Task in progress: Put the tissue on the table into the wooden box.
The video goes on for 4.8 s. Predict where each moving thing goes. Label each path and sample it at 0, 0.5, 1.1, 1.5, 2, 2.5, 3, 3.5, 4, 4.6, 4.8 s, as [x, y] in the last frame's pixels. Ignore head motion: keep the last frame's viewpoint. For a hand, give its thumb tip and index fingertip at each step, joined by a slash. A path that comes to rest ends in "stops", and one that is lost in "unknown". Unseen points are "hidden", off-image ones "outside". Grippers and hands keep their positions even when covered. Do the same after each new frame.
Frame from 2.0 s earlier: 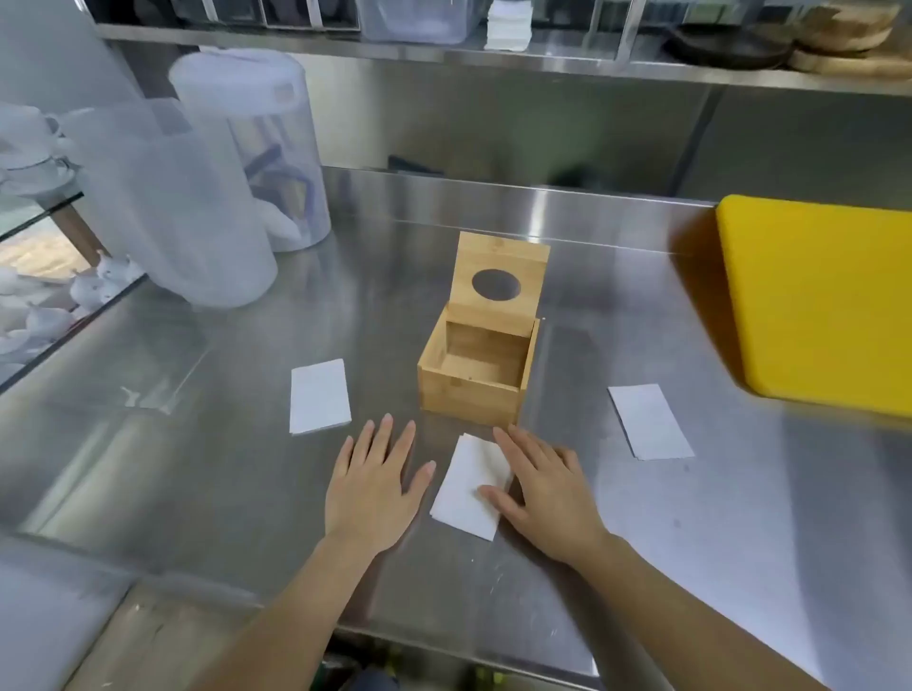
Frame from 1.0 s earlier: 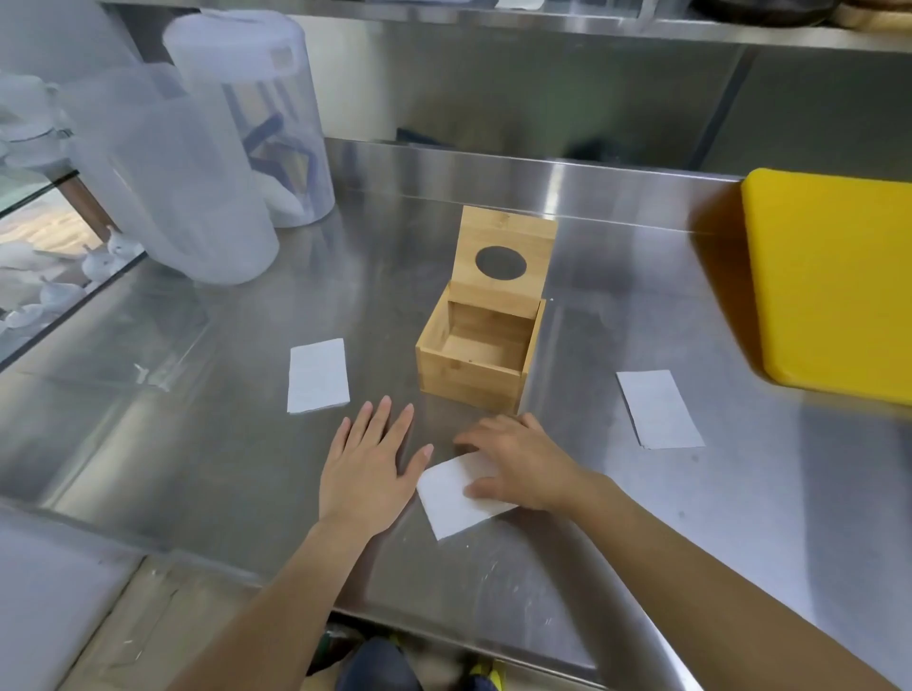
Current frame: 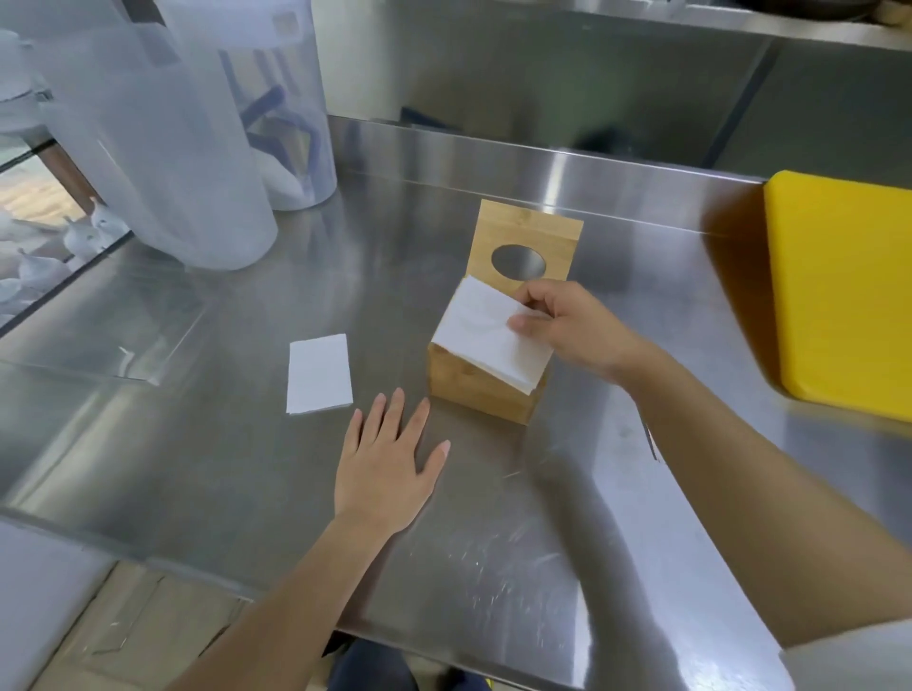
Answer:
white folded tissue: [493, 333] [487, 354] [479, 355] [473, 355] [491, 358] [491, 358] [491, 358] [491, 358] hidden hidden hidden
white folded tissue: [677, 405] [677, 405] [677, 405] [677, 405] [677, 405] [665, 422] [670, 365] [513, 315] [490, 348] [469, 349] [465, 350]
left hand: [443, 439]/[424, 392] [443, 436]/[425, 389] [441, 441]/[419, 416] stops
right hand: [510, 318]/[513, 328] [511, 343]/[509, 354] [502, 345]/[497, 351] [503, 345]/[495, 352] [602, 306]/[602, 297] [648, 413]/[706, 411] [695, 366]/[690, 351] [530, 308]/[539, 320] [518, 337]/[520, 344] [494, 354]/[491, 362] [489, 351]/[482, 349]

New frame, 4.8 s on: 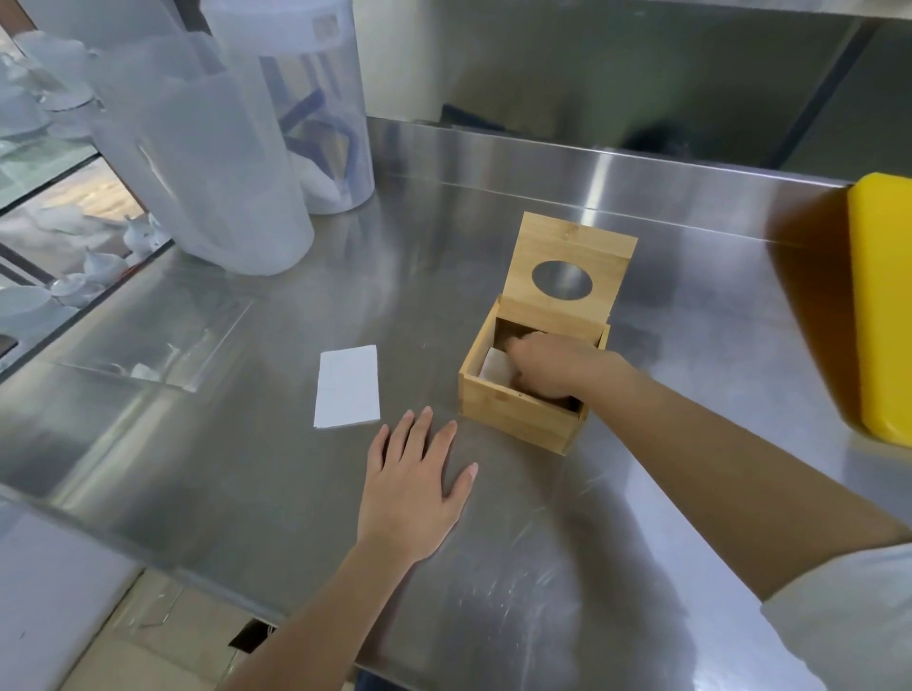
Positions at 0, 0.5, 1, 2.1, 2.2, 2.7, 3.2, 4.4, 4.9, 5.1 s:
white folded tissue: [497, 368] [516, 372] [516, 372] [516, 372] [516, 372] hidden hidden hidden hidden hidden
white folded tissue: [348, 386] [348, 386] [345, 386] [351, 333] [369, 310] [544, 357] [523, 376] [493, 377] [520, 374] hidden
right hand: [523, 371]/[515, 367] [443, 287]/[450, 288] [354, 360]/[369, 356] [363, 315]/[353, 316] [385, 288]/[373, 290] [545, 328]/[539, 340] [528, 356]/[520, 368] [505, 375]/[490, 366] [520, 354]/[526, 343] [551, 270]/[551, 254]

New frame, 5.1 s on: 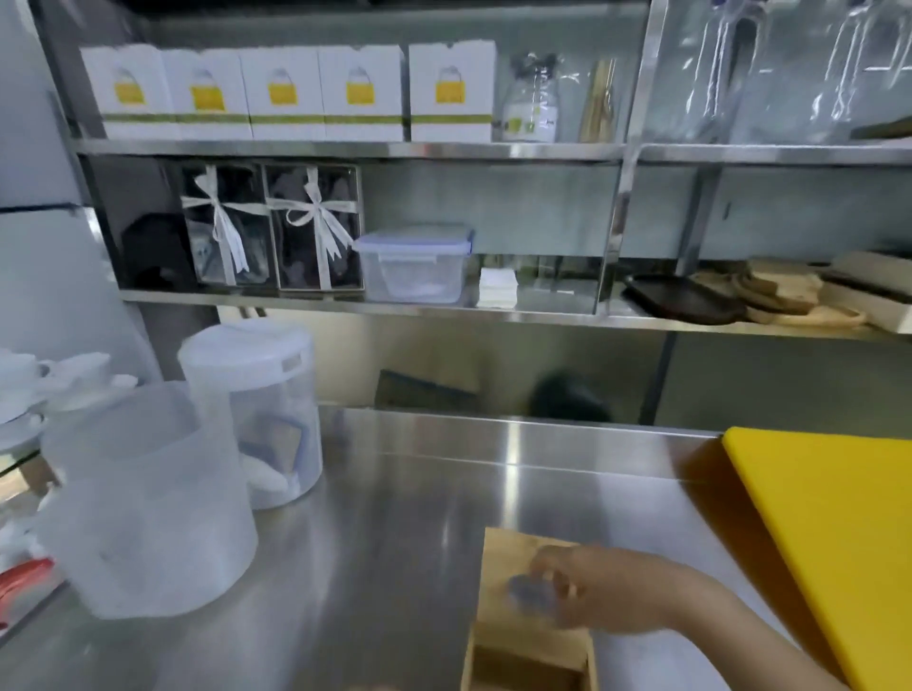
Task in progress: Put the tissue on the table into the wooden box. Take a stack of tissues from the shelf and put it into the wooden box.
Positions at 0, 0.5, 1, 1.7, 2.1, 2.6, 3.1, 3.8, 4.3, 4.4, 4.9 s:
stack of white tissues: [497, 288] [497, 288] [497, 288] [498, 289] [496, 288] [499, 295] [501, 334] [518, 355] [525, 448] [529, 483] [539, 654]
left hand: outside [449, 288]/[450, 286] [504, 291]/[471, 261] [492, 305]/[494, 281] [492, 322]/[496, 282] [478, 294]/[474, 301] [460, 301]/[481, 338] [494, 339]/[498, 354] [491, 433]/[492, 455] [492, 470]/[495, 488] [490, 631]/[495, 652]
right hand: [529, 612]/[520, 577] [530, 316]/[524, 309] [518, 262]/[545, 263] [519, 291]/[526, 293] [503, 282]/[500, 302] [509, 296]/[513, 307] [522, 332]/[521, 338] [541, 342]/[537, 355] [558, 444]/[555, 452] [567, 477]/[562, 485] [590, 644]/[598, 657]

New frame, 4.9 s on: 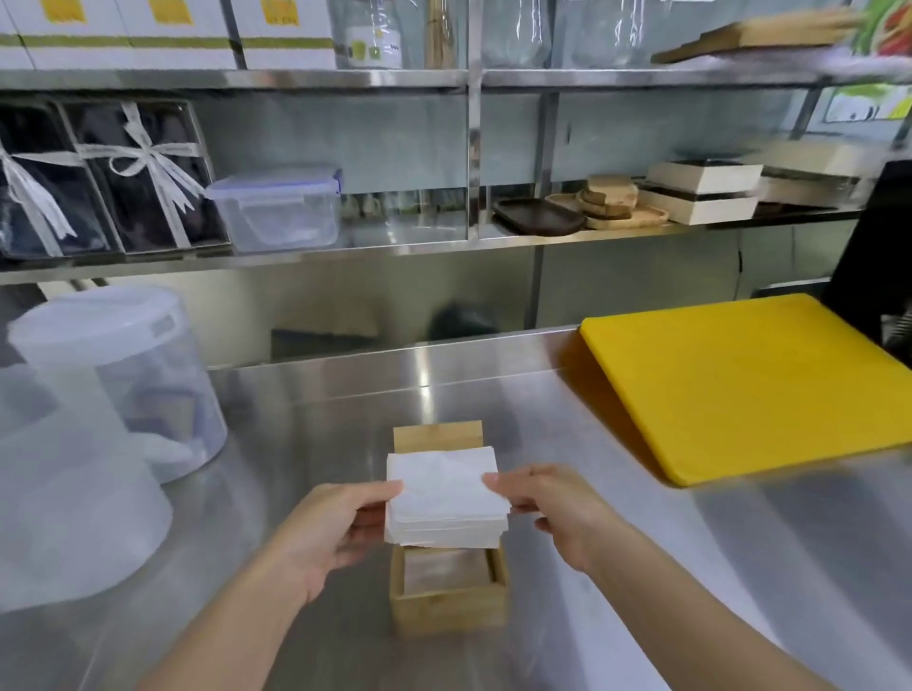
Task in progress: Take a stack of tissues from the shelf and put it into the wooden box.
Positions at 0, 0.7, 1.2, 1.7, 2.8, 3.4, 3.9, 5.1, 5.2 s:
stack of white tissues: [445, 497] [435, 527] [438, 532] [441, 534] [440, 558] [442, 551] [452, 555] [446, 544] [446, 544]
left hand: [404, 493]/[410, 506] [404, 508]/[403, 531] [419, 520]/[400, 536] [426, 514]/[420, 525] [441, 535]/[424, 537] [421, 538]/[418, 528] [439, 563]/[435, 545] [391, 473]/[391, 464] [401, 488]/[401, 471]
right hand: [480, 479]/[489, 490] [473, 504]/[480, 508] [459, 518]/[473, 492] [460, 524]/[461, 508] [473, 536]/[478, 542] [485, 531]/[483, 538] [500, 570]/[504, 561] [492, 481]/[490, 468] [489, 489]/[480, 463]

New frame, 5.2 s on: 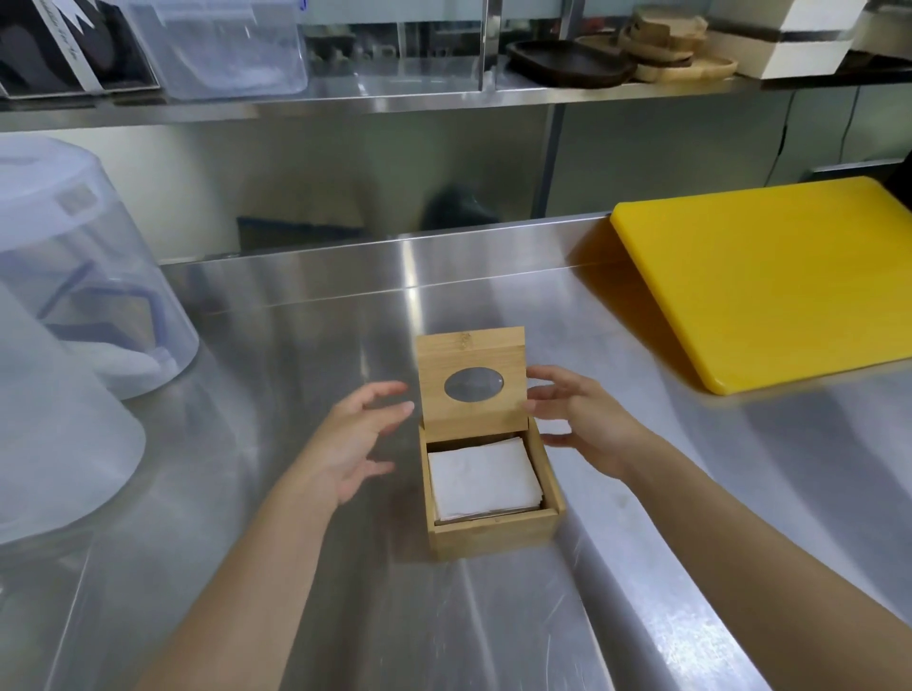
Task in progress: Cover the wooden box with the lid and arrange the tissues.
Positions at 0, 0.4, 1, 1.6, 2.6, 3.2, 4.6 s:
wooden box lid with oval hole: [473, 383] [476, 386] [483, 414] [486, 467] stops
left hand: [419, 407]/[417, 388] [437, 437]/[436, 410] [423, 397]/[462, 430] [442, 524]/[434, 416] [517, 503]/[477, 410] [512, 504]/[483, 408] [518, 496]/[477, 413]
right hand: [522, 407]/[509, 377] [525, 427]/[510, 401] [524, 386]/[507, 440] [532, 480]/[506, 435] [489, 453]/[469, 450] [485, 454]/[488, 429] [472, 446]/[477, 441]

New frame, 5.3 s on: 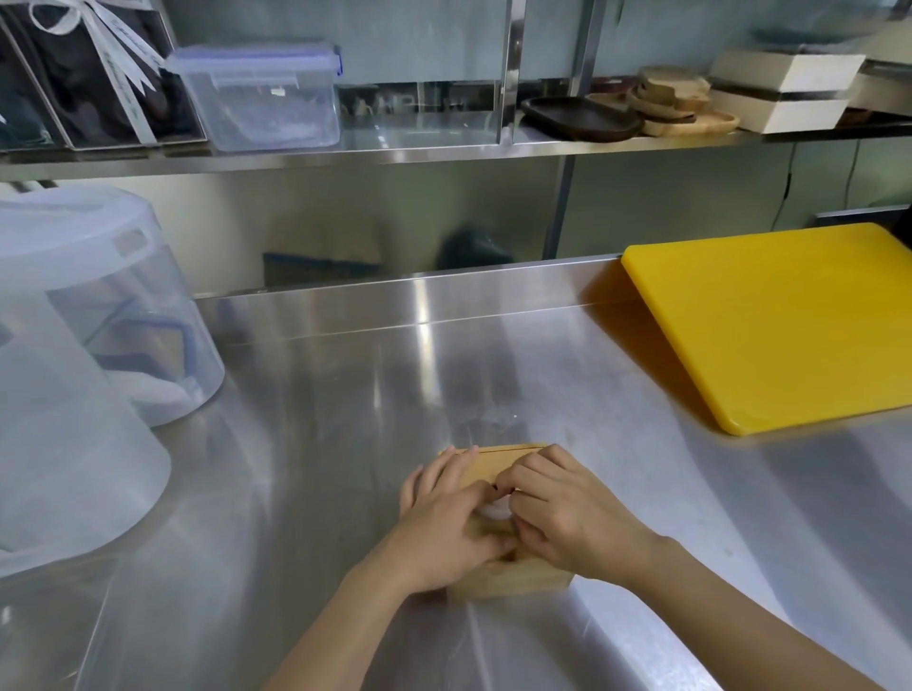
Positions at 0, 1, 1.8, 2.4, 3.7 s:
stack of white tissues: [494, 507] [504, 502] [511, 497] stops
left hand: [518, 535]/[507, 489] [511, 517]/[485, 505] [506, 492]/[497, 500] [509, 486]/[491, 494] [502, 470]/[487, 483]
right hand: [522, 511]/[514, 513] [518, 499]/[526, 497] [530, 479]/[537, 482] [526, 468]/[531, 470] [534, 466]/[541, 470]

